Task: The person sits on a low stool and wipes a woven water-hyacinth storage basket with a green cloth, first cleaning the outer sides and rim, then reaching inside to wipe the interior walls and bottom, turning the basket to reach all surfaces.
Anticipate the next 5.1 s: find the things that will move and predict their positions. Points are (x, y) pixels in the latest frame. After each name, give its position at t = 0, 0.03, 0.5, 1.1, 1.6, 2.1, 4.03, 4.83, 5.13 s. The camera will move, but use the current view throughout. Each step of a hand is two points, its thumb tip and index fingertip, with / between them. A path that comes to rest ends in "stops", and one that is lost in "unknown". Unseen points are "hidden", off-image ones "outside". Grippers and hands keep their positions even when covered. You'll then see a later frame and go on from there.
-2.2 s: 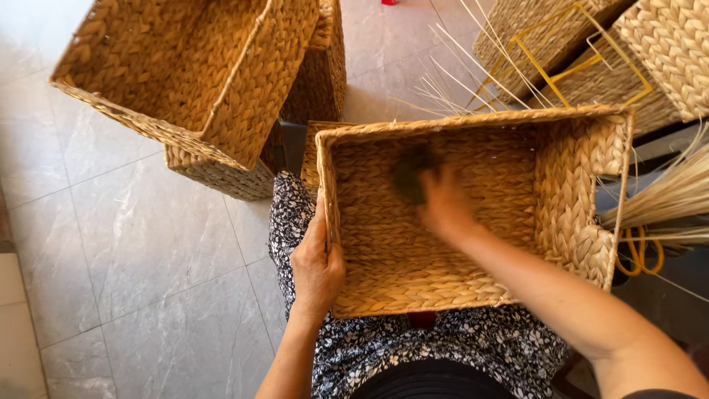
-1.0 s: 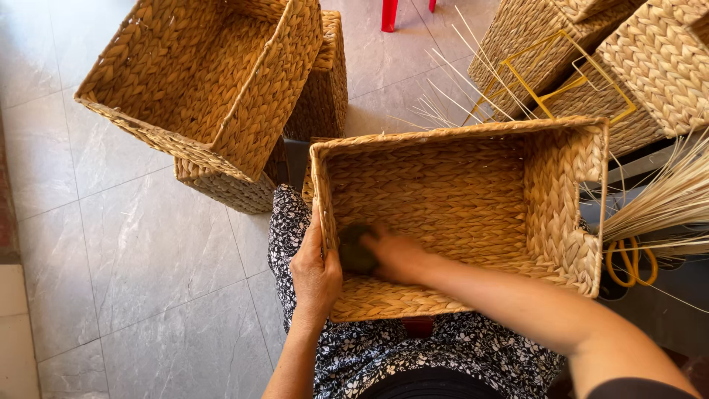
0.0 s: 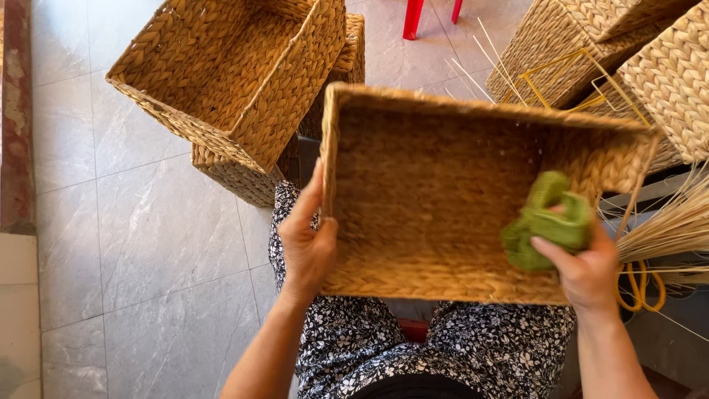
woven water-hyacinth basket: (476, 197) (476, 187) (179, 53) (209, 55) (214, 58) (322, 51) stops
green cloth: (547, 224) (565, 225) (596, 243) (514, 239) (485, 217) (482, 195) (461, 201) (496, 203) (502, 207)
left hand: (324, 219)/(318, 164) (320, 216)/(314, 159) (96, 55)/(75, 16) outside (121, 47)/(98, 32) (322, 184)/(319, 165) (545, 173)/(579, 160) (384, 137)/(374, 116) (408, 135)/(396, 127)
right hand: (539, 242)/(559, 213) (552, 243)/(576, 214) (583, 258)/(618, 222) (510, 250)/(524, 222) (482, 221)/(490, 196) (480, 189)/(481, 171) (457, 207)/(466, 187) (490, 207)/(501, 190) (497, 212)/(510, 196)

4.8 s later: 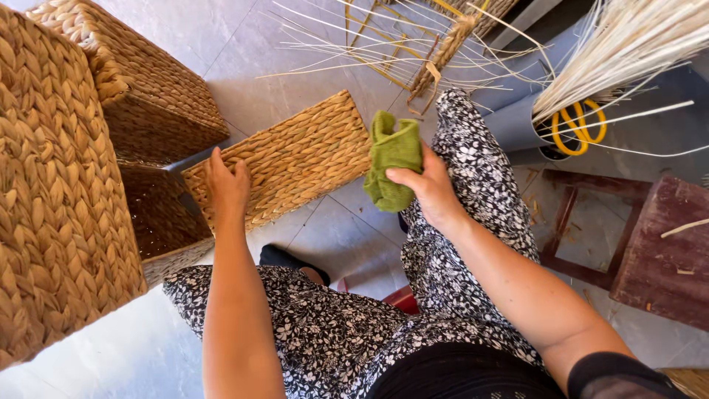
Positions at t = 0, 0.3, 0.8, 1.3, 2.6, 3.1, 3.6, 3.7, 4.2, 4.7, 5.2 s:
green cloth: (393, 162) (402, 160) (427, 155) (570, 302) outside hidden hidden hidden (334, 127) (393, 170) (446, 146)
woven water-hyacinth basket: (282, 162) (284, 161) (292, 191) (281, 156) (258, 141) (170, 128) (29, 371) outside outside (192, 267) (321, 205)
dark red wooden stool: (654, 246) (654, 246) (654, 246) (654, 246) (694, 263) (685, 222) (655, 92) (590, 97) (339, 170) (382, 153) (408, 214)
left hand: (242, 150)/(213, 132) (265, 125)/(248, 120) (328, 155)/(308, 164) (248, 151)/(254, 156) (208, 202)/(225, 189) (113, 255)/(117, 191) unknown
right hand: (390, 173)/(390, 142) (399, 173)/(404, 139) (426, 168)/(434, 135) (607, 286)/(577, 273) outside unknown

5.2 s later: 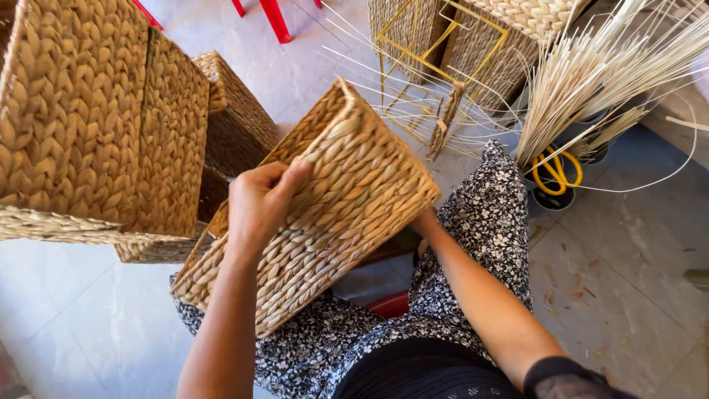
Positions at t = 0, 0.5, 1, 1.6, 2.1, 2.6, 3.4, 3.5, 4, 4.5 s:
green cloth: (437, 196) (494, 169) (370, 181) (441, 156) (273, 244) (467, 162) (418, 233) (476, 207) (284, 252) (473, 148)
woven water-hyacinth basket: (310, 208) (359, 221) (359, 208) (368, 215) (380, 211) (371, 215) (374, 213) (373, 213) (374, 210) (367, 214)
dark red wooden stool: (393, 246) (329, 167) stops
left hand: (304, 165)/(299, 184) (358, 166)/(350, 158) (241, 194)/(247, 179) (254, 208)/(264, 204) (242, 215)/(262, 209) (242, 208)/(264, 207) (243, 210)/(262, 208) (243, 209)/(264, 207) (235, 209)/(259, 199) (243, 209)/(264, 201)
right hand: (388, 198)/(381, 182) (494, 167)/(493, 157) (380, 207)/(385, 187) (449, 180)/(433, 163) (296, 260)/(278, 252) (466, 184)/(458, 173) (437, 247)/(420, 240) (479, 223)/(466, 211) (310, 267)/(287, 261) (478, 172)/(461, 149)

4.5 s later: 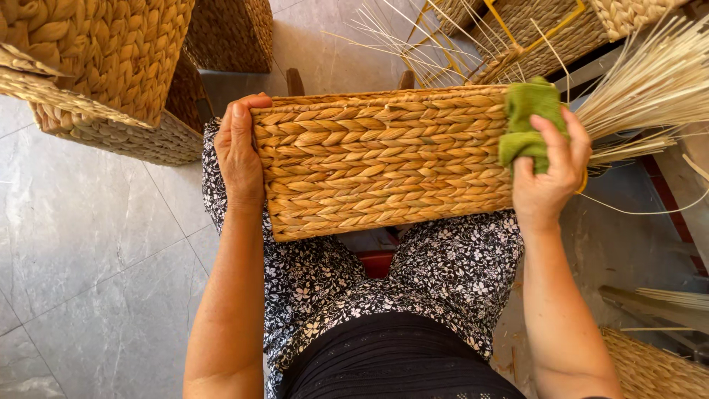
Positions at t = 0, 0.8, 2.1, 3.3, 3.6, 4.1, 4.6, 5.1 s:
green cloth: (532, 122) (416, 126) (511, 172) (378, 125) (273, 149) (547, 115) (274, 218) (525, 171)
woven water-hyacinth basket: (388, 161) (392, 157) (392, 158) (398, 154) (396, 151) (394, 157) (394, 143) (404, 148)
left hand: (237, 107)/(264, 104) (231, 111)/(255, 104) (242, 113)/(255, 103) (241, 113)/(257, 104) (228, 112)/(252, 102) (243, 112)/(261, 103) (231, 109)/(249, 103) (315, 64)/(309, 56)
right hand: (522, 151)/(522, 119) (431, 154)/(424, 139) (510, 198)/(501, 176) (372, 159)/(372, 140) (303, 172)/(278, 152) (535, 144)/(534, 121) (295, 245)/(280, 238) (525, 190)/(529, 172)

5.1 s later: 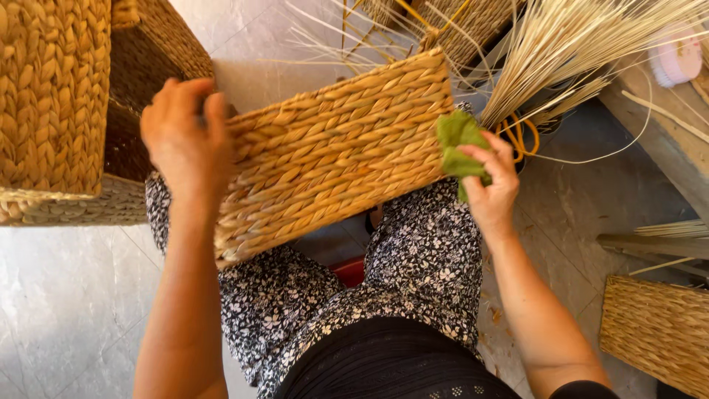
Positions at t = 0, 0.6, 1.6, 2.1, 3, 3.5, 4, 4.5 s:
green cloth: (462, 147) (470, 185) (494, 155) (224, 300) (246, 319) (440, 226) (276, 290) (427, 183)
woven water-hyacinth basket: (332, 155) (309, 177) (331, 227) (345, 201) (356, 205) (358, 212) (357, 201) (356, 208)
left hand: (217, 99)/(210, 94) (433, 80)/(407, 93) (153, 229)/(214, 223) (148, 174)/(212, 188) (198, 179)/(225, 203) (209, 184)/(235, 205) (192, 179)/(227, 202) (208, 182)/(240, 202)
right hand: (468, 166)/(464, 148) (477, 191)/(479, 169) (502, 169)/(513, 138) (262, 330)/(220, 319) (269, 353)/(260, 347) (432, 245)/(428, 241) (285, 327)/(263, 325) (429, 203)/(419, 185)

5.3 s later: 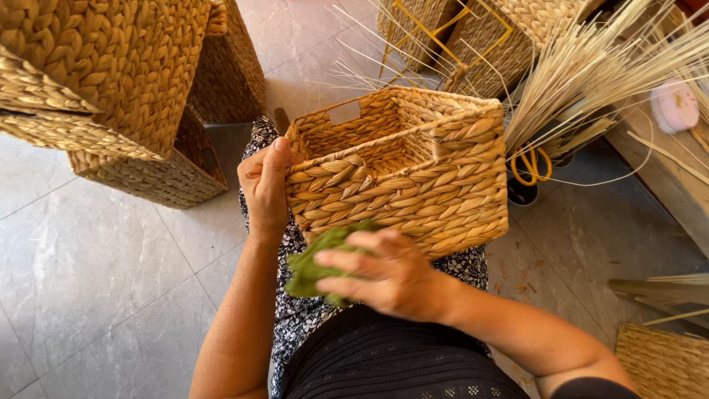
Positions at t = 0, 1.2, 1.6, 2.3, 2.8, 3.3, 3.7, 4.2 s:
green cloth: (327, 262) (453, 162) (467, 142) (390, 216) (341, 251) (435, 211) (498, 195) (459, 205)
woven water-hyacinth basket: (399, 175) (390, 188) (375, 188) (393, 178) (396, 172) (396, 180) (384, 190) (341, 191)
left hand: (280, 143)/(294, 170) (271, 145)/(289, 174) (261, 145)/(280, 174) (274, 134)/(292, 159) (273, 133)/(292, 157) (279, 136)/(297, 159) (372, 132)/(364, 118) (422, 116)/(391, 133)
right hand: (337, 295)/(325, 285) (469, 180)/(457, 170) (472, 165)/(465, 155) (402, 231)/(392, 229) (359, 276)/(340, 275) (455, 226)/(438, 224) (495, 206)/(501, 184) (468, 212)/(469, 189)

